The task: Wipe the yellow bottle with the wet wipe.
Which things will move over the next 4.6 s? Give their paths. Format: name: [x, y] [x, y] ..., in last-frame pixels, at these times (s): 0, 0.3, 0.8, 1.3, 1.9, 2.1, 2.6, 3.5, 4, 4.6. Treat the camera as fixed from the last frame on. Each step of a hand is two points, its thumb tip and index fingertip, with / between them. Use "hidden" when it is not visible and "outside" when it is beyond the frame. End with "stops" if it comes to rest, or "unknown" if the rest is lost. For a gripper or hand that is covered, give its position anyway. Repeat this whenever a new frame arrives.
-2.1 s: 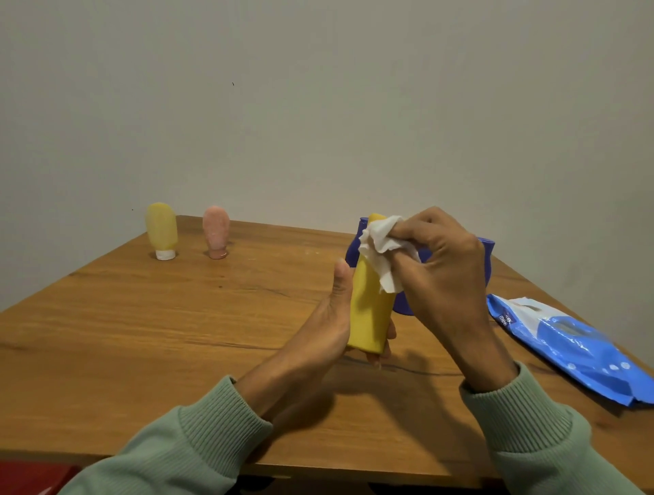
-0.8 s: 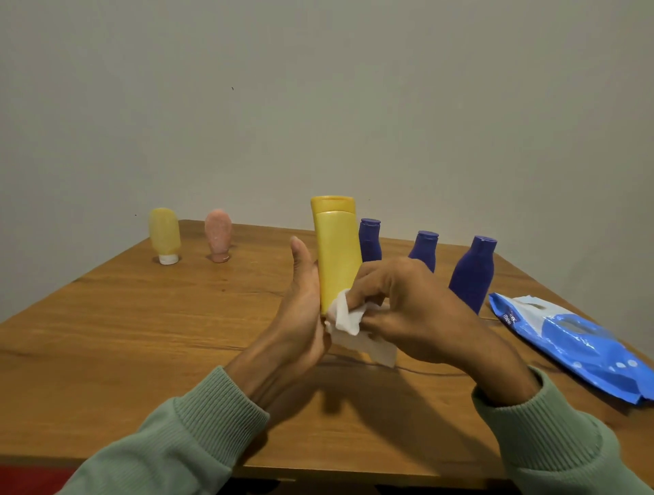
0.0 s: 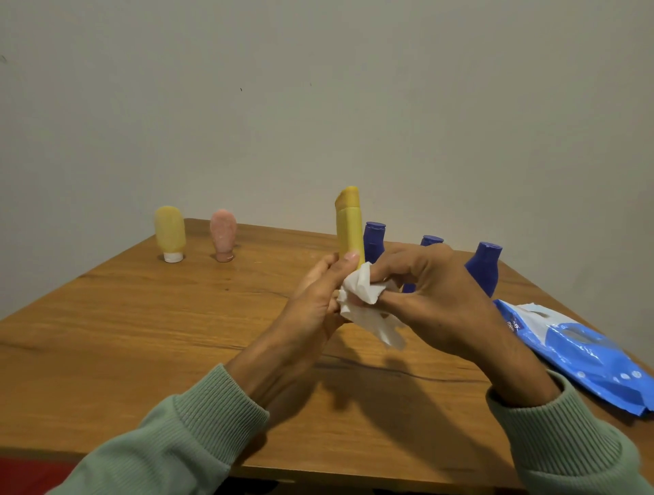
tall yellow bottle: [350, 250] [347, 258] [345, 259] [342, 264] [351, 266] [359, 255] [365, 312] [378, 297] [377, 311] [366, 285]
white wet wipe: [366, 301] [369, 300] [372, 301] [360, 317] [348, 306] [352, 290] [368, 278] [397, 255] [390, 258] [391, 260]
left hand: [358, 260]/[370, 262] [360, 264]/[351, 259] [303, 227]/[363, 242] [298, 225]/[375, 249] [311, 235]/[377, 259] [316, 239]/[390, 267] [331, 250]/[403, 273] [368, 277]/[401, 299] [383, 284]/[404, 287] [342, 255]/[405, 285]
right hand: [356, 291]/[349, 279] [358, 291]/[352, 274] [363, 289]/[355, 277] [349, 308]/[337, 294] [344, 294]/[335, 276] [350, 281]/[343, 264] [363, 269]/[358, 255] [399, 243]/[401, 233] [388, 249]/[397, 237] [391, 241]/[395, 232]

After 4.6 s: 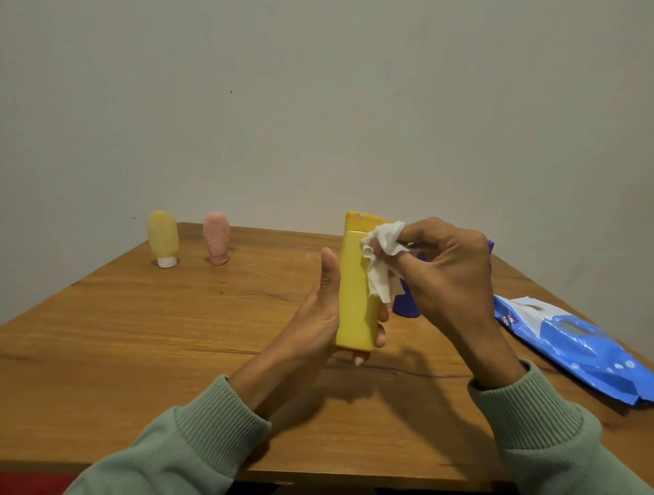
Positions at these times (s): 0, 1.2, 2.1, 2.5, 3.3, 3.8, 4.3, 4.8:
tall yellow bottle: [358, 283] [357, 284] [361, 274] [360, 271] [326, 272] [354, 298] [360, 304] [353, 289]
white wet wipe: [382, 257] [389, 252] [411, 238] [402, 235] [346, 312] [367, 270] [366, 270] [373, 266]
left hand: [332, 254]/[397, 282] [342, 250]/[393, 286] [357, 255]/[374, 264] [344, 246]/[383, 272] [311, 245]/[352, 272] [341, 257]/[388, 295] [335, 252]/[395, 293] [319, 240]/[389, 272]
right hand: [382, 238]/[386, 230] [383, 233]/[387, 224] [405, 222]/[398, 216] [398, 221]/[402, 212] [339, 306]/[329, 298] [362, 264]/[356, 256] [363, 266]/[360, 256] [372, 257]/[366, 248]

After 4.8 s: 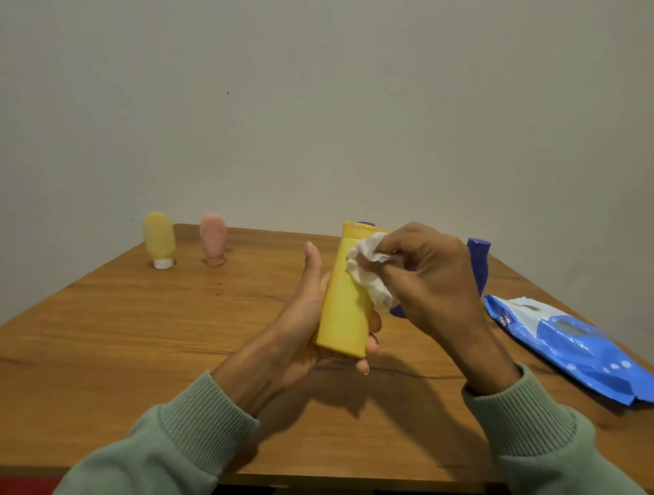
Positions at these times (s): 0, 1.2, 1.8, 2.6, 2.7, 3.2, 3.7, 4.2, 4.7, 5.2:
tall yellow bottle: [349, 291] [311, 268] [312, 282] [305, 298] [308, 295] [319, 289] [311, 297] [307, 297] [316, 287] [316, 288]
white wet wipe: [370, 267] [375, 286] [353, 288] [336, 302] [341, 297] [372, 289] [339, 316] [331, 314] [377, 296] [357, 302]
left hand: [316, 242]/[386, 273] [318, 246]/[333, 262] [331, 261]/[330, 268] [336, 282]/[344, 287] [332, 281]/[339, 287] [322, 272]/[325, 283] [332, 277]/[342, 283] [329, 282]/[335, 290] [317, 271]/[318, 281] [321, 271]/[327, 283]
right hand: [368, 258]/[362, 250] [366, 279]/[364, 265] [348, 274]/[346, 251] [328, 303]/[331, 291] [333, 299]/[338, 285] [363, 281]/[365, 269] [323, 310]/[326, 296] [322, 314]/[324, 304] [362, 286]/[365, 271] [343, 288]/[345, 281]

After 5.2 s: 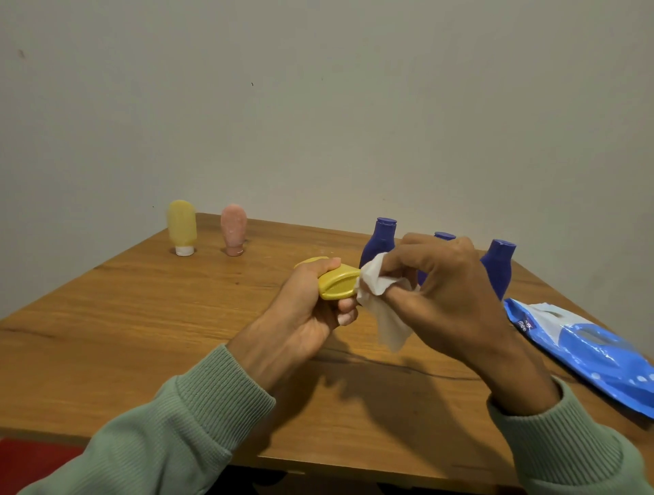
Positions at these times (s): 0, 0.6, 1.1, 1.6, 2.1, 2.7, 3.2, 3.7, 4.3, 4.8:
tall yellow bottle: [337, 281] [337, 283] [329, 281] [341, 253] [360, 270] [364, 270] [357, 276] [356, 281] [356, 288] [373, 287]
white wet wipe: [380, 295] [375, 296] [358, 302] [421, 259] [430, 257] [427, 270] [397, 263] [394, 276] [386, 291] [419, 285]
left hand: [343, 264]/[348, 276] [346, 265]/[352, 276] [347, 263]/[356, 272] [361, 246]/[354, 232] [378, 289]/[371, 244] [369, 289]/[378, 259] [367, 290]/[380, 269] [361, 292]/[376, 276] [350, 289]/[365, 280] [368, 287]/[389, 267]
right hand: [367, 281]/[369, 274] [363, 286]/[363, 274] [346, 302]/[347, 288] [408, 248]/[414, 229] [417, 241]/[421, 222] [407, 259]/[408, 242] [384, 263]/[388, 243] [379, 270]/[379, 253] [365, 289]/[358, 271] [396, 263]/[398, 257]

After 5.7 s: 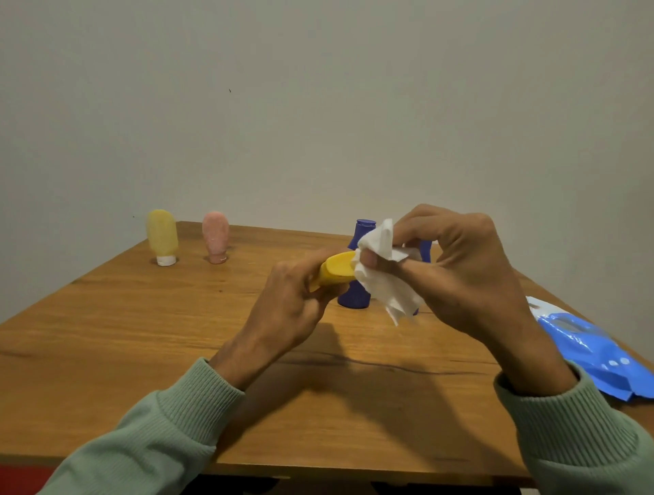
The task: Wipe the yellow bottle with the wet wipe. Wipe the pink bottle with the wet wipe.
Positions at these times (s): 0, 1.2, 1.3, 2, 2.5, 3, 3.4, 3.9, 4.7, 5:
tall yellow bottle: [337, 270] [358, 291] [363, 297] [318, 268] [315, 251] [303, 260] [302, 259] [302, 260] [298, 252] [298, 252]
white wet wipe: [383, 270] [429, 254] [409, 263] [411, 276] [356, 286] [342, 298] [341, 301] [340, 303] [249, 309] [236, 297]
left hand: [349, 283]/[356, 258] [365, 313]/[369, 274] [367, 316]/[375, 283] [345, 281]/[326, 243] [331, 261]/[320, 232] [315, 273]/[307, 247] [315, 275]/[303, 245] [314, 276]/[302, 245] [235, 267]/[232, 254] [224, 256]/[209, 251]
right hand: [363, 253]/[369, 237] [409, 234]/[410, 230] [388, 248]/[387, 248] [394, 259]/[388, 263] [346, 274]/[346, 275] [335, 285]/[333, 288] [333, 288]/[329, 288] [332, 290]/[326, 287] [239, 292]/[236, 290] [229, 280]/[225, 279]

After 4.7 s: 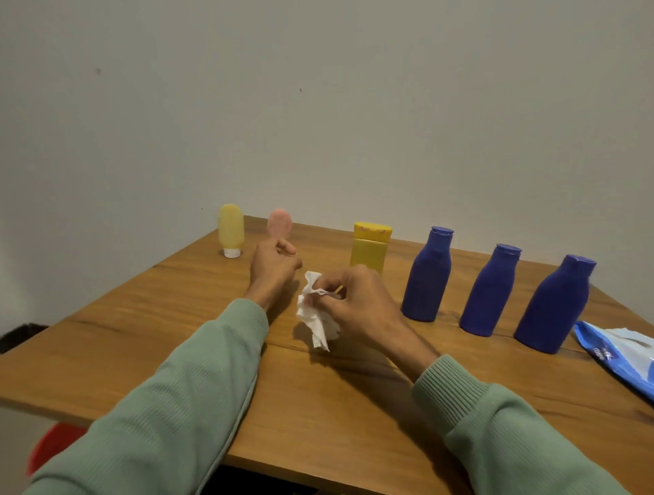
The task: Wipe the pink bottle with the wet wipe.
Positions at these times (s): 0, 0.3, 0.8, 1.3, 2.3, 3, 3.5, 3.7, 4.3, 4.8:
white wet wipe: [316, 311] [301, 297] [302, 296] [314, 292] [421, 295] [424, 311] [428, 299] [415, 311] [416, 302] [415, 308]
small pink bottle: [279, 227] [279, 227] [280, 228] [280, 224] [392, 264] [409, 272] [412, 279] [420, 271] [423, 266] [418, 270]
left hand: [299, 266]/[297, 253] [287, 253]/[273, 247] [291, 253]/[265, 234] [298, 249]/[271, 224] [413, 314]/[383, 244] [423, 332]/[407, 254] [427, 339]/[412, 263] [436, 345]/[421, 268] [426, 336]/[419, 266] [416, 332]/[410, 267]
right hand: [307, 292]/[304, 290] [297, 279]/[292, 277] [296, 277]/[291, 276] [310, 276]/[305, 270] [418, 280]/[416, 259] [418, 304]/[414, 279] [421, 295]/[423, 270] [407, 318]/[406, 292] [403, 303]/[404, 277] [408, 307]/[402, 285]

